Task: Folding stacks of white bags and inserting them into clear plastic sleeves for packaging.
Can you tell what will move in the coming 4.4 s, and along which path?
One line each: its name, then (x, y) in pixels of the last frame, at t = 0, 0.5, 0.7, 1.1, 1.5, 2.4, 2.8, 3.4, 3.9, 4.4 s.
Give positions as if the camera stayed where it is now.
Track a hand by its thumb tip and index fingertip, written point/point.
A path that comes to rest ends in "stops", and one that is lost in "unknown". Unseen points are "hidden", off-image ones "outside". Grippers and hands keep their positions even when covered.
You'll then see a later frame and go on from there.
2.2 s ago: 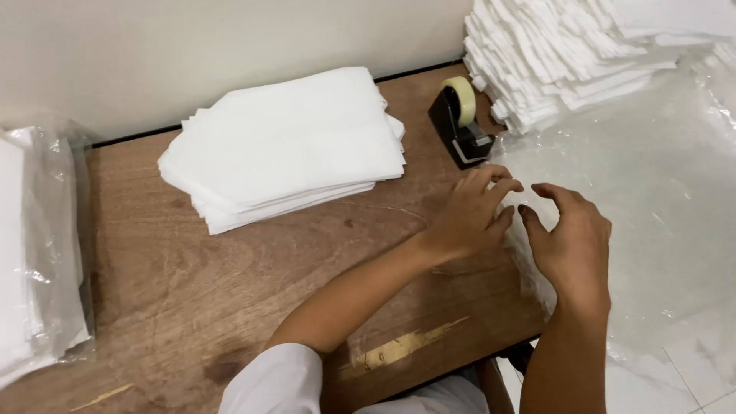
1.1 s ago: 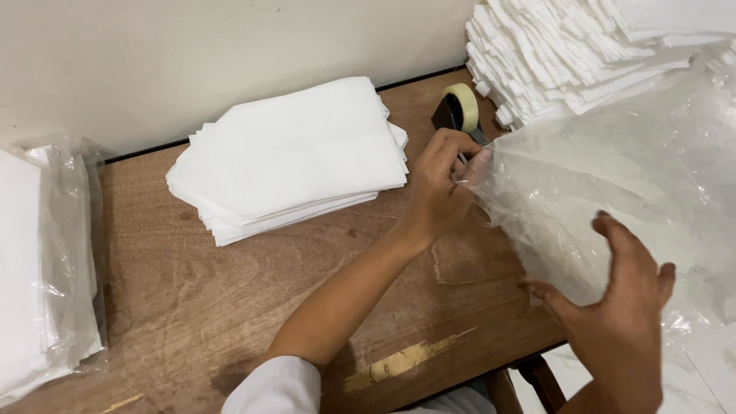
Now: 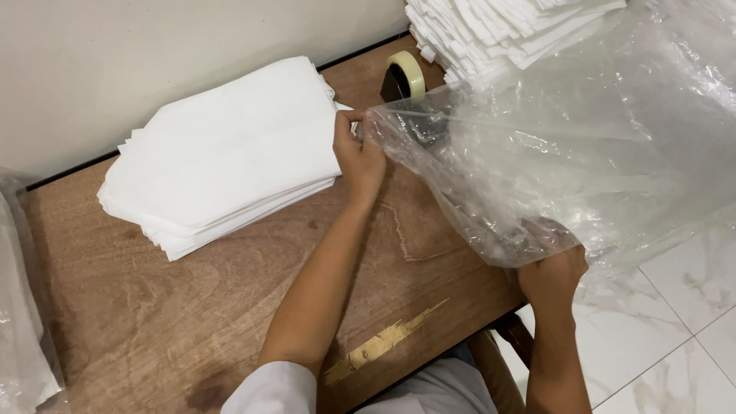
clear plastic sleeve: (558, 155) (466, 204) (425, 211) (275, 256) outside outside outside outside outside outside
left hand: (365, 116)/(367, 120) (235, 93)/(228, 100) (218, 120)/(210, 107) (136, 245)/(122, 234) outside outside (50, 411)/outside outside/(35, 413) outside outside
right hand: (519, 233)/(527, 223) (547, 240)/(586, 218) (567, 238)/(589, 193) (429, 216)/(454, 172) (67, 80)/outside (112, 290)/(72, 276) (95, 287)/(28, 257) (84, 228)/(76, 215) (97, 232)/(54, 220) (94, 218)/(80, 218)

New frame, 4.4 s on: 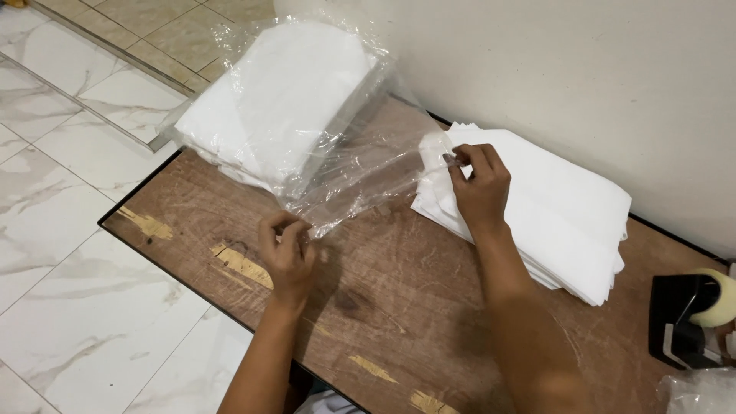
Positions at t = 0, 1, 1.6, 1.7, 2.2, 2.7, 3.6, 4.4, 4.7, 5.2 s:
stack of white bags: (528, 209) (528, 209) (528, 209) (528, 209) (522, 199) (533, 210) (541, 251) (535, 252) stops
clear plastic sleeve: (328, 124) (335, 132) (343, 131) (340, 127) (332, 123) (323, 126) (338, 133) (345, 140) (336, 138) (366, 148)
left hand: (301, 227)/(307, 226) (411, 205)/(404, 183) (429, 213)/(428, 188) (441, 219)/(431, 214) (447, 200)/(426, 188) (440, 201)/(425, 190) (456, 211)/(441, 223) (436, 209)/(438, 195) (413, 221)/(414, 225) (466, 235)/(461, 234)
right hand: (453, 157)/(455, 152) (445, 194)/(453, 192) (607, 210)/(612, 209) (623, 217)/(635, 216) (595, 219)/(618, 224) (603, 230)/(610, 225) (643, 281)/(666, 263) (560, 232)/(556, 202) (556, 234)/(550, 213) (550, 235)/(560, 214)

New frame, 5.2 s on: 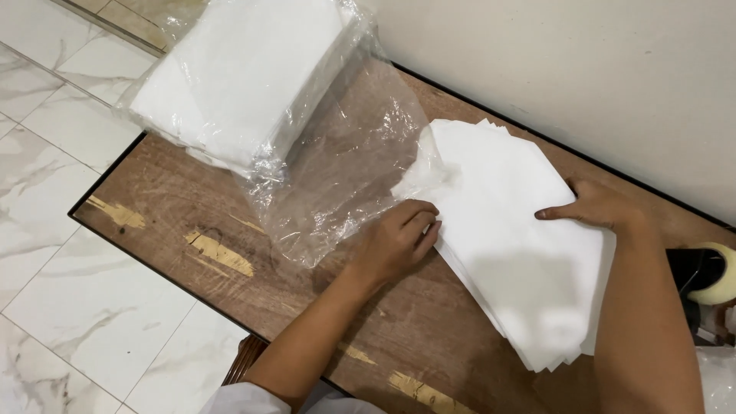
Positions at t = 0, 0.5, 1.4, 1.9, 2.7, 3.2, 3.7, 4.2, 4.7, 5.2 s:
stack of white bags: (515, 235) (512, 238) (513, 244) (571, 229) (514, 248) (511, 254) (503, 259) (506, 267) (575, 299) (476, 334)
clear plastic sleeve: (316, 132) (289, 120) (293, 123) (293, 123) (293, 123) (293, 123) (293, 123) (293, 123) (293, 132) (308, 120)
left hand: (439, 221)/(433, 220) (371, 219)/(373, 213) (457, 266)/(428, 237) (480, 268)/(482, 234) (498, 264)/(461, 226) (527, 230)/(502, 238) (553, 299)/(506, 249) (524, 319)/(507, 267) (303, 226)/(329, 194) (349, 172)/(333, 181)
right hand: (536, 215)/(552, 189) (537, 219)/(544, 188) (546, 227)/(549, 203) (642, 246)/(641, 184) (534, 240)/(557, 216) (475, 315)/(523, 212) (500, 286)/(518, 220) (509, 286)/(524, 219) (595, 337)/(616, 239) (493, 361)/(485, 284)

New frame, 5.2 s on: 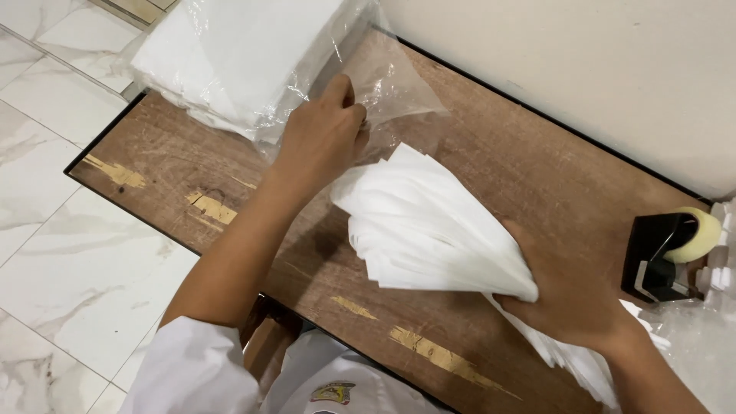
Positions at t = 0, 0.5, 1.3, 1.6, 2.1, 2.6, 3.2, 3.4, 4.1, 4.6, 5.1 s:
stack of white bags: (483, 262) (453, 204) (490, 143) (518, 144) (513, 168) (487, 176) (493, 186) (496, 189) (464, 187) (462, 194) (462, 195)
clear plastic sleeve: (316, 75) (352, 88) (506, 168) (530, 170) (550, 196) (524, 193) (506, 197) (502, 198) (466, 197) (462, 203) (461, 205)
left hand: (359, 122)/(343, 130) (452, 157)/(458, 148) (480, 234)/(456, 204) (493, 255)/(444, 181) (485, 256)/(470, 223) (524, 318)/(490, 246) (504, 324)/(506, 299) (500, 286)/(504, 282) (402, 277)/(357, 222) (373, 290)/(372, 235) (384, 295)/(374, 233)
right hand: (496, 294)/(489, 225) (444, 239)/(473, 166) (480, 166)/(507, 127) (510, 149)/(542, 125) (499, 152)/(541, 102) (467, 158)/(532, 101) (537, 148)/(561, 112) (522, 147)/(541, 135) (468, 304)/(454, 265) (443, 298)/(429, 272) (499, 376)/(504, 365)

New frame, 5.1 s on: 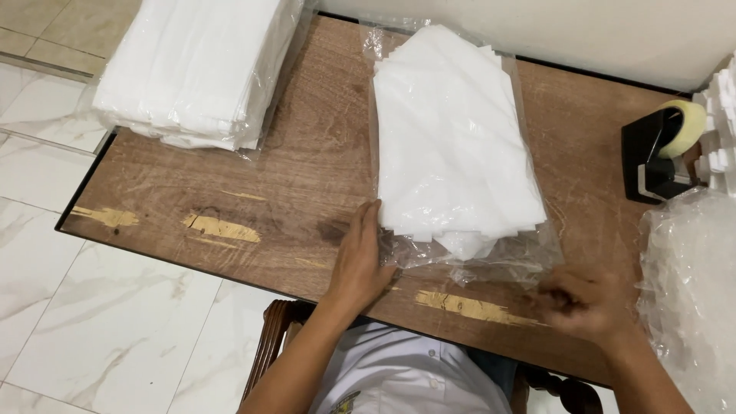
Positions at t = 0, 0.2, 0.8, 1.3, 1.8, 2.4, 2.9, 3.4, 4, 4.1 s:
stack of white bags: (452, 140) (452, 140) (456, 140) (459, 133) (455, 125) (453, 131) stops
clear plastic sleeve: (454, 152) (454, 152) (456, 142) (459, 135) (457, 126) (459, 129) (453, 141) stops
left hand: (403, 259)/(377, 202) (384, 244)/(382, 194) (382, 225)/(375, 189) (390, 221)/(378, 182) (375, 209)/(378, 196) (363, 237)/(372, 191) (369, 257)/(371, 227) (443, 299)/(458, 274) (440, 269)/(444, 263) (442, 267)/(444, 262)
right hand: (536, 308)/(537, 296) (512, 281)/(549, 205) (509, 246)/(520, 203) (525, 243)/(516, 203) (521, 221)/(515, 206) (531, 256)/(553, 199) (542, 267)/(537, 243) (553, 273)/(563, 256) (471, 284)/(461, 266) (472, 279)/(461, 265)

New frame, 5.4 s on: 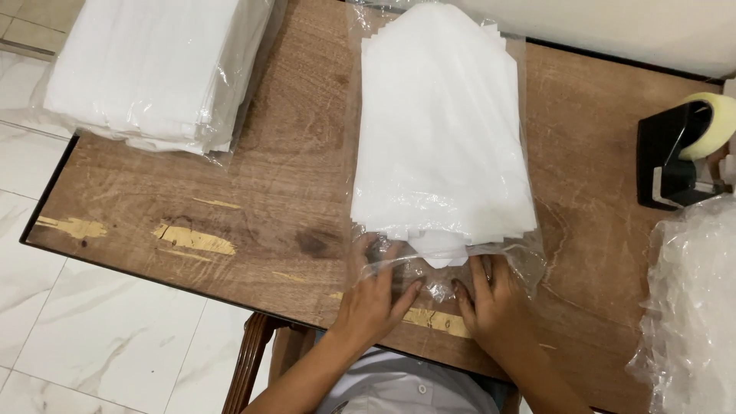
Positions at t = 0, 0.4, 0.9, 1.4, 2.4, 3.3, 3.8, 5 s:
stack of white bags: (440, 133) (440, 133) (440, 133) (441, 131) (435, 116) (436, 123) stops
left hand: (418, 287)/(400, 243) (412, 284)/(378, 227) (417, 285)/(404, 241) (415, 289)/(417, 277) (420, 293)/(418, 272) (385, 267)/(379, 241) (394, 275)/(389, 244) (417, 276)/(414, 245)
right hand: (457, 282)/(471, 249) (448, 293)/(477, 252) (464, 289)/(481, 263) (442, 288)/(428, 255) (441, 272)/(422, 231) (466, 276)/(472, 251) (470, 283)/(469, 248) (437, 299)/(429, 284)

